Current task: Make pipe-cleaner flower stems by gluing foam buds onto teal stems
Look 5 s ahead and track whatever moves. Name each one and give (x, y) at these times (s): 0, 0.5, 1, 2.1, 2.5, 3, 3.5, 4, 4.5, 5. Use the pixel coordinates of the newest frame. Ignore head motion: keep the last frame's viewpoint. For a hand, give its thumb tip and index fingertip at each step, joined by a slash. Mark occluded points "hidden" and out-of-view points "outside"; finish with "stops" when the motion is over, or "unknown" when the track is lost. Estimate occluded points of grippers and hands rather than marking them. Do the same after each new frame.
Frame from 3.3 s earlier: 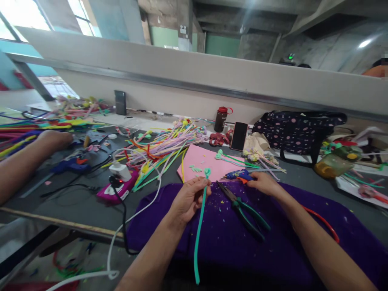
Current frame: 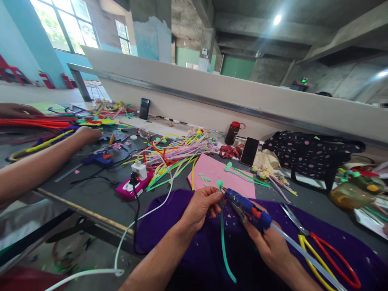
teal pipe-cleaner stem with mint bud: (222, 232) (220, 232) (220, 232) (195, 224) (194, 227) (195, 228) (219, 238) (230, 241) (226, 246) (224, 248)
blue hot glue gun: (247, 209) (248, 208) (249, 210) (254, 190) (252, 191) stops
small mint foam petal: hidden hidden hidden hidden hidden hidden (228, 200) (236, 201) (236, 206) (237, 208)
left hand: (223, 193)/(223, 199) (224, 193)/(221, 200) (223, 193)/(222, 200) (198, 186)/(197, 188) (197, 187)/(196, 192) (200, 190)/(199, 197) (224, 198)/(223, 205) (236, 200)/(234, 211) (235, 203)/(232, 211) (234, 204)/(232, 214)
right hand: (247, 225)/(244, 207) (249, 223)/(245, 206) (249, 224)/(245, 206) (257, 198)/(254, 197) (238, 193)/(234, 192) (209, 184)/(208, 184) (232, 202)/(229, 200) (239, 205)/(238, 205) (241, 205)/(240, 211) (242, 203)/(237, 204)

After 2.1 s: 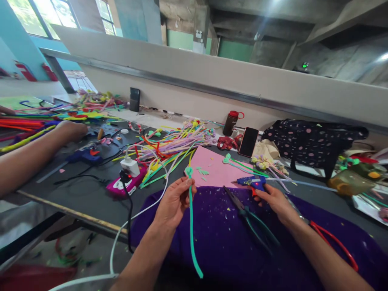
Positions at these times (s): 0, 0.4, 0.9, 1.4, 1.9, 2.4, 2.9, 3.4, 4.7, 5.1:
teal pipe-cleaner stem with mint bud: (191, 222) (190, 226) (191, 227) (218, 236) (229, 238) (224, 243) (223, 245) (217, 249) (199, 247) (198, 247)
small mint foam petal: hidden hidden hidden (226, 196) (235, 196) (235, 202) (236, 203) (234, 204) hidden hidden
left hand: (193, 182)/(193, 184) (192, 184)/(192, 188) (195, 186)/(195, 194) (222, 193)/(221, 201) (235, 195)/(233, 206) (234, 198)/(231, 207) (233, 199)/(230, 210) (234, 203)/(230, 211) (237, 218)/(235, 225) (236, 219)/(236, 226)
right hand: (256, 190)/(253, 189) (236, 186)/(233, 185) (206, 178)/(205, 177) (231, 198)/(228, 195) (238, 200)/(237, 200) (240, 201)/(240, 206) (241, 198)/(236, 199) (240, 205)/(237, 207) (245, 208)/(241, 211) (245, 208)/(242, 212)

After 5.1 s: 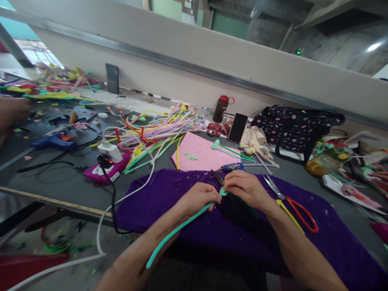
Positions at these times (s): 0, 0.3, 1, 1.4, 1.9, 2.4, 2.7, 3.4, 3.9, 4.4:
teal pipe-cleaner stem with mint bud: (182, 225) (181, 224) (181, 222) (181, 223) (182, 224) (207, 217) (210, 219) (210, 221) (208, 221) (210, 219)
left hand: (220, 198)/(219, 204) (219, 199)/(219, 204) (219, 195)/(218, 202) (219, 195)/(219, 202) (220, 193)/(220, 200) (219, 188)/(221, 193) (219, 186)/(221, 192) (221, 186)/(221, 193) (218, 185)/(219, 191) (216, 186)/(217, 191)
right hand: (228, 188)/(225, 192) (227, 188)/(223, 191) (229, 194)/(220, 181) (228, 196)/(219, 186) (228, 195)/(220, 181) (229, 182)/(224, 177) (227, 185)/(223, 181) (226, 181)/(226, 182) (231, 180)/(232, 179) (209, 154)/(206, 156)

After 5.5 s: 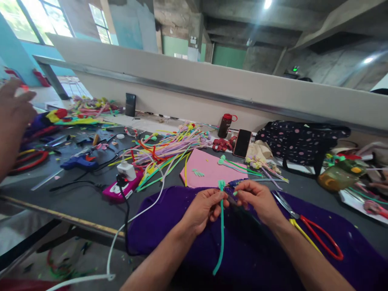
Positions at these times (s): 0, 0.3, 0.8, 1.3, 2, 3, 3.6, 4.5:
teal pipe-cleaner stem with mint bud: (222, 228) (233, 222) (231, 225) (233, 226) (230, 221) (225, 219) (226, 224) (229, 219)
blue hot glue gun: (236, 184) (236, 184) (236, 184) (236, 184) (236, 184) (236, 184) (244, 181) (262, 183)
small mint foam petal: (235, 193) (241, 188) (236, 190) (240, 194) (235, 187) (231, 184) (228, 185) (228, 183)
left hand: (225, 192)/(228, 198) (239, 186)/(239, 196) (236, 190)/(236, 199) (238, 194)/(235, 199) (234, 188)/(230, 194) (230, 186)/(226, 192) (228, 185)/(225, 193) (227, 184)/(224, 189)
right hand: (238, 193)/(237, 192) (243, 187)/(242, 189) (239, 190)/(238, 194) (243, 193)/(242, 197) (255, 181)/(248, 189) (247, 208)/(253, 206) (254, 189)/(255, 192) (259, 201)/(256, 204)

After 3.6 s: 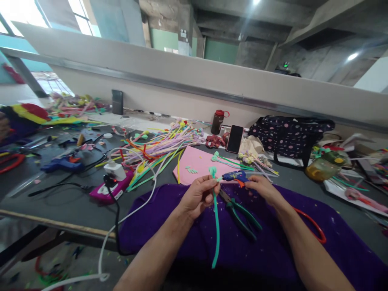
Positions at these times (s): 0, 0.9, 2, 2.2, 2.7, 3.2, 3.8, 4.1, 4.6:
teal pipe-cleaner stem with mint bud: (217, 218) (220, 214) (220, 216) (220, 216) (218, 216) (217, 217) (217, 216) (215, 218) (215, 226)
blue hot glue gun: (236, 176) (252, 177) (246, 186) (245, 186) (246, 187) (245, 187) (252, 168) (235, 178) (227, 179)
small mint foam petal: (219, 180) (219, 178) (218, 177) (217, 177) (217, 177) (216, 178) (219, 179) (220, 180) (226, 188)
left hand: (218, 181)/(215, 188) (218, 179)/(215, 185) (218, 180)/(216, 184) (218, 180)/(216, 184) (217, 179)/(215, 184) (217, 180)/(214, 185) (217, 180)/(214, 186) (218, 182)/(215, 188) (224, 187)/(223, 196)
right hand: (245, 183)/(246, 186) (249, 195)/(246, 197) (244, 203)/(242, 196) (243, 203)/(242, 197) (244, 203)/(241, 195) (244, 203)/(242, 194) (251, 185)/(250, 192) (239, 184)/(240, 186) (234, 190)/(229, 184)

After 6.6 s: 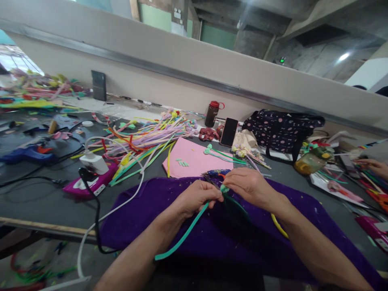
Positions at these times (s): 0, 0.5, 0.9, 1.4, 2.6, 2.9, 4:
teal pipe-cleaner stem with mint bud: (193, 225) (206, 212) (205, 213) (204, 214) (207, 220) (207, 220) (209, 218)
left hand: (221, 194)/(222, 202) (219, 183)/(222, 188) (220, 184)/(220, 191) (221, 185)/(220, 190) (226, 195)/(225, 205) (226, 195)/(223, 206) (215, 183)/(214, 188)
right hand: (229, 186)/(223, 188) (230, 179)/(223, 172) (227, 181)/(225, 178) (226, 180)/(225, 181) (227, 197)/(224, 182) (226, 195)/(225, 185) (211, 191)/(209, 195)

